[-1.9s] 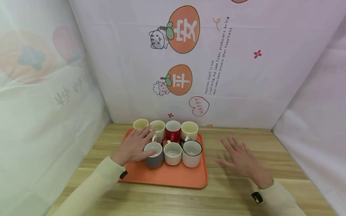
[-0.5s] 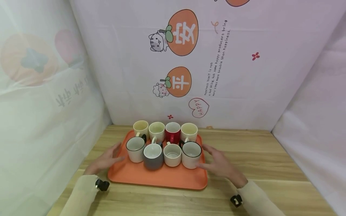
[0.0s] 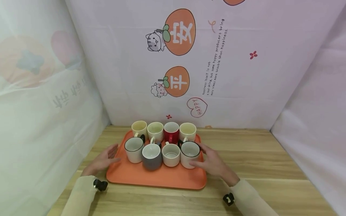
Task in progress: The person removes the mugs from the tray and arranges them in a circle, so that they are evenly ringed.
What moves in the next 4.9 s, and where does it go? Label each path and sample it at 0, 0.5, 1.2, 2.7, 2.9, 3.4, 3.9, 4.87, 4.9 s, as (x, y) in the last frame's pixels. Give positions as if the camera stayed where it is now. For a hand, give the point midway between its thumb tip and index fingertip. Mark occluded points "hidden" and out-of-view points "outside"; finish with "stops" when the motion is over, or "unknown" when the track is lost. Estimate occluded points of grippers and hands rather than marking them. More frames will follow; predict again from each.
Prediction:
white mug with black rim: (190, 155) (190, 155) (191, 157) (233, 137) (234, 134) (236, 135) stops
right hand: (195, 153) (192, 151) (194, 152) (239, 134) (240, 130) (241, 131) (242, 133) (223, 131) (221, 132)

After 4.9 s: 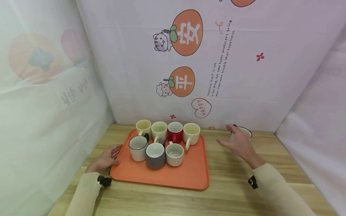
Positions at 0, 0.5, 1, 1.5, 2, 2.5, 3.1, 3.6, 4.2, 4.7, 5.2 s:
short off-white mug: (175, 155) (175, 155) (175, 155) (175, 155) (175, 156) (183, 163) (213, 155) (224, 155) (226, 150) (228, 147) (228, 146)
right hand: (225, 133) (197, 146) (183, 153) (176, 154) (176, 153) (185, 160) (214, 154) (226, 152) (230, 148) (234, 148) (235, 146)

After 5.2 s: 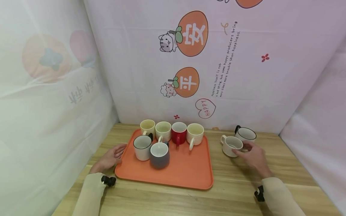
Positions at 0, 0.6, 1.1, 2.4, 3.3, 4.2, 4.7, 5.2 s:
gray mug with white interior: (159, 155) (159, 155) (159, 155) (159, 155) (184, 162) (270, 162) (271, 151) (267, 149)
right hand: (239, 147) (225, 139) (192, 141) (162, 152) (188, 157) (275, 158) (278, 148) (274, 146)

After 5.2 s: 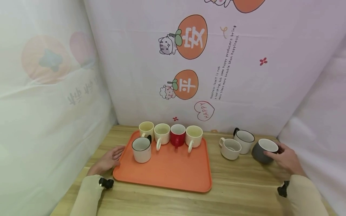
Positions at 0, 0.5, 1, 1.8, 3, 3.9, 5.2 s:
white mug with black rim: (142, 150) (142, 150) (142, 150) (142, 150) (142, 150) (174, 164) (287, 166)
right hand: (272, 148) (268, 144) (248, 130) (173, 140) (144, 147) (177, 159) (295, 162)

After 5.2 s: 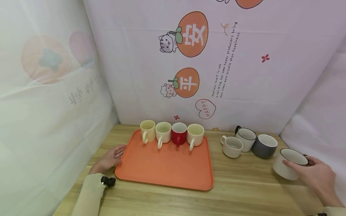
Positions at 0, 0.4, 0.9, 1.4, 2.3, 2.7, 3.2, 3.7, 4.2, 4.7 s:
wide cream mug: (195, 134) (195, 134) (195, 134) (195, 134) (195, 134) (195, 134) (195, 134) (195, 134) (197, 136) (198, 141)
right hand: (297, 160) (295, 157) (294, 157) (291, 150) (209, 148) (196, 147) (192, 145) (193, 145) (202, 144) (212, 145)

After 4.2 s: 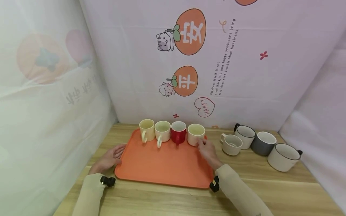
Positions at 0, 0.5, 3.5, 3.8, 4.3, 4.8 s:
wide cream mug: (196, 135) (198, 140) (288, 176) stops
right hand: (201, 142) (211, 144) (309, 181) (314, 173) (284, 153) (230, 140)

